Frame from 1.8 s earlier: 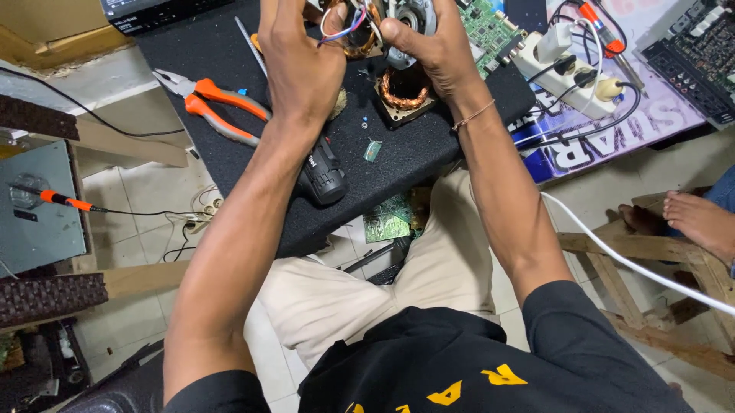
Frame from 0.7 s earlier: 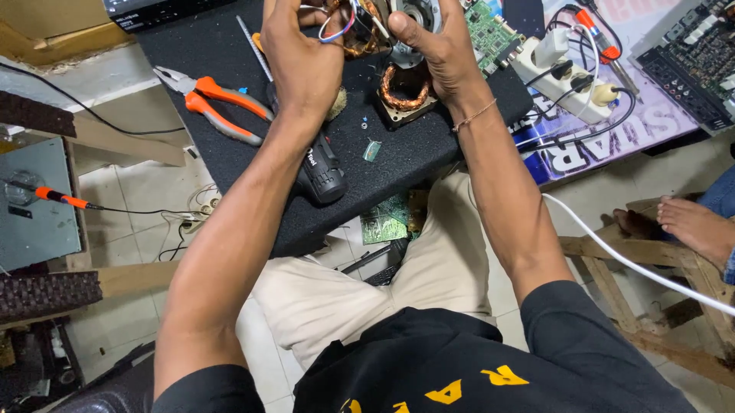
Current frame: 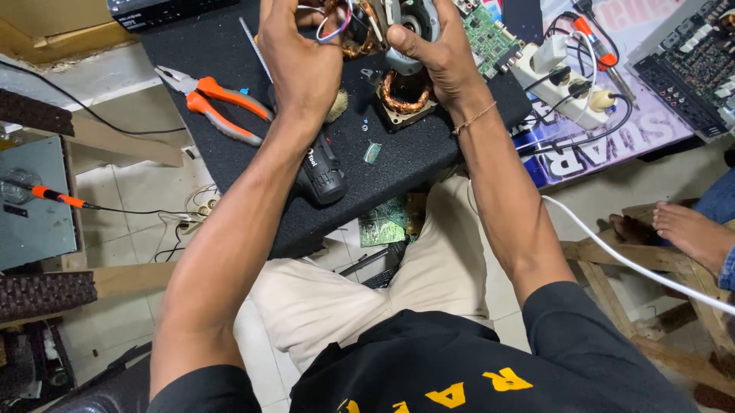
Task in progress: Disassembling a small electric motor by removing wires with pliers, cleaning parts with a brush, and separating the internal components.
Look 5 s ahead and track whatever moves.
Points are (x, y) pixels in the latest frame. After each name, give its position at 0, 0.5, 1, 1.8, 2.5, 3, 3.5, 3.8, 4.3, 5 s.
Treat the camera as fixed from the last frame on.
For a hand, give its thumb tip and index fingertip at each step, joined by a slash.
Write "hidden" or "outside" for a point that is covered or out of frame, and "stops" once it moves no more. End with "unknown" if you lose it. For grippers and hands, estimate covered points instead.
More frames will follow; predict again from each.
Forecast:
copper-wound stator with wire leads: (359, 25) (362, 24) (390, 16) (381, 19) (384, 20) (386, 21) (388, 21) (391, 26) (393, 28) (392, 32)
silver metal motor housing: (411, 30) (412, 25) (422, 34) (409, 35) (402, 41) (401, 43) (404, 43) (412, 47) stops
left hand: (330, 13)/outside (338, 13)/outside outside (354, 18)/outside (344, 11)/(346, 3) (333, 9)/(343, 5) (345, 12)/outside (364, 16)/outside (375, 29)/outside (369, 16)/outside
right hand: (394, 39)/outside (379, 50)/outside (417, 19)/outside (415, 11)/outside (417, 2)/outside (419, 5)/outside (421, 8)/outside (415, 17)/(401, 3) (418, 20)/outside (412, 21)/outside

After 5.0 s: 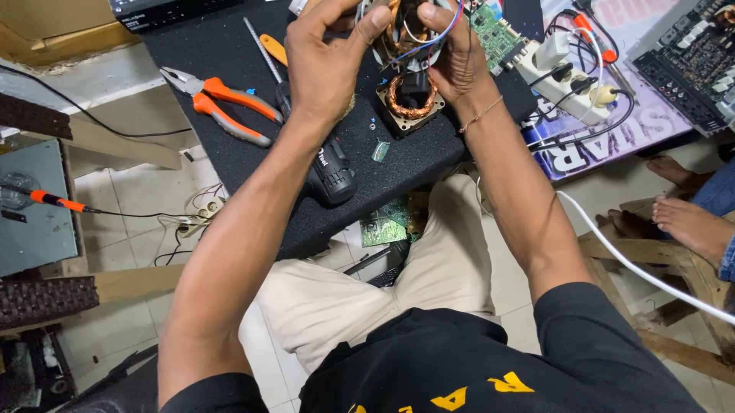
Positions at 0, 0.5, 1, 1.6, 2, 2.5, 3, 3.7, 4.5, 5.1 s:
copper-wound stator with wire leads: (404, 30) (401, 27) (398, 27) (398, 26) (395, 28) (399, 22) (391, 23) (391, 19) (358, 19) (287, 6)
silver metal motor housing: (423, 44) (420, 39) (417, 39) (422, 32) (423, 32) (424, 31) (419, 35) (419, 45) (409, 35) (395, 27)
left hand: (383, 14)/outside (386, 27)/outside (383, 22)/outside (383, 28)/outside (394, 50)/outside (400, 54)/(394, 28) (344, 62)/(375, 42) (379, 37)/(382, 11) (359, 3)/outside outside
right hand: (424, 18)/outside (421, 14)/outside (412, 15)/outside (406, 17)/outside (403, 17)/outside (410, 21)/outside (404, 24)/outside (426, 12)/outside (419, 18)/(391, 1) (413, 19)/outside

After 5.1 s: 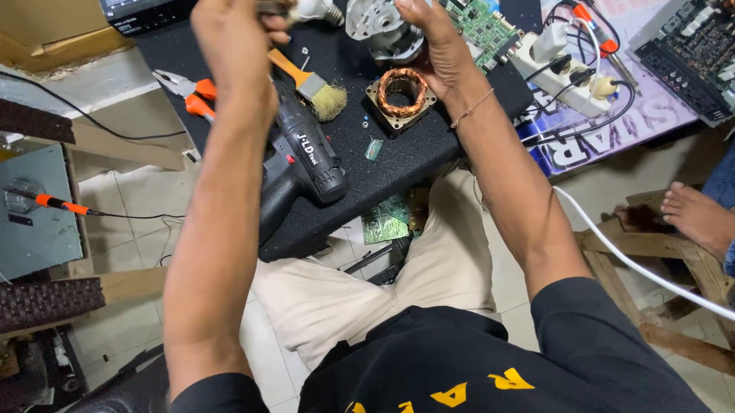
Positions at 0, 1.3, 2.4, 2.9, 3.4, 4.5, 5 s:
copper-wound stator with wire leads: (273, 7) (291, 21) (342, 30) (354, 32) (357, 32) (359, 36) (359, 39)
silver metal motor housing: (385, 24) (388, 33) (391, 35) (397, 39) stops
left hand: outside outside (338, 3)/(344, 15) (352, 12)/outside (350, 12)/outside (357, 15)/outside (358, 16)/(350, 1)
right hand: (400, 16)/outside (399, 28)/(401, 29) (397, 27)/(404, 25) (397, 25)/(405, 18) (400, 25)/(405, 20) (398, 22)/(396, 15) (395, 22)/(383, 6)

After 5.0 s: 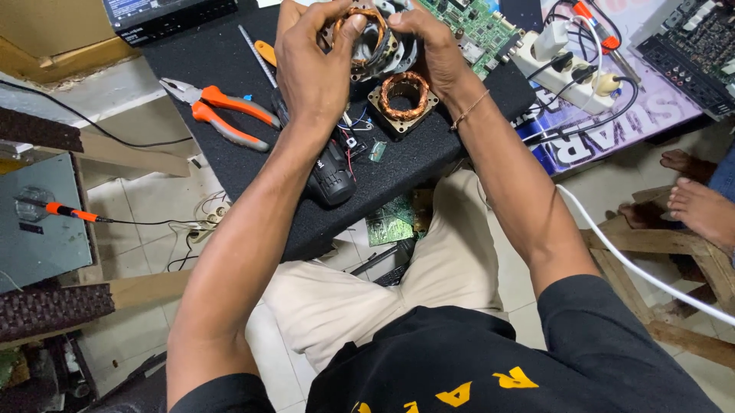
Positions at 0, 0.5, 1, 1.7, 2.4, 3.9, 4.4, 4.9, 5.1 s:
copper-wound stator with wire leads: (359, 41) (364, 41) (357, 48) (356, 50) (358, 52) (357, 47) (367, 49) stops
left hand: (358, 19)/(350, 4) (358, 22)/(346, 21) (362, 34)/(344, 25) (363, 38)/(353, 30) (363, 37)/(354, 29) (348, 15)/(346, 19) (364, 24)/(362, 5) (356, 26)/(353, 10) (367, 32)/(369, 20)
right hand: (395, 24)/(383, 9) (394, 18)/outside (390, 22)/(381, 18) (389, 22)/(377, 17) (390, 24)/(380, 22) (402, 30)/(403, 28) (398, 28)/(393, 30) (395, 27)/(386, 17) (395, 26)/(382, 19)

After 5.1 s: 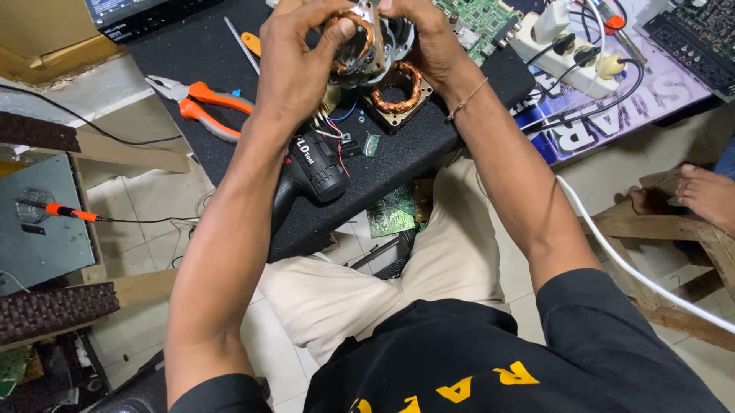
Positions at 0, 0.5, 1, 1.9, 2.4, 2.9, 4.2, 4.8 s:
left hand: (353, 19)/(354, 5) (352, 19)/(355, 6) (350, 19)/(349, 3) (353, 19)/outside (347, 17)/(342, 7) (347, 18)/(343, 6) (347, 20)/(339, 16) (347, 21)/(341, 15)

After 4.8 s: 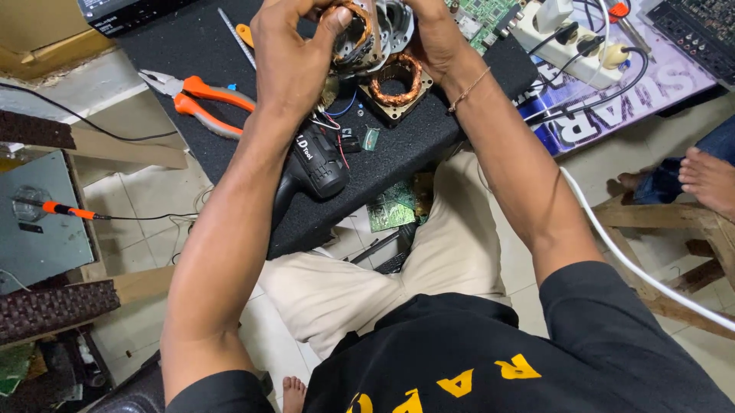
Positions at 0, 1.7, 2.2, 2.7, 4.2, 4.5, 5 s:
copper-wound stator with wire leads: (353, 34) (356, 35) (355, 34) (353, 35) (340, 22) (342, 21) (328, 27)
silver metal motor housing: (393, 28) (390, 32) (389, 35) (383, 39) (390, 17) (381, 15) (367, 19)
left hand: (344, 11)/(338, 6) (344, 12)/(344, 3) (344, 11)/(343, 0) (345, 10)/(346, 3) outside/(324, 16) outside/(323, 7) outside/(318, 8)
right hand: (381, 6)/outside outside (377, 9)/outside (371, 21)/outside (379, 3)/outside outside (353, 40)/outside

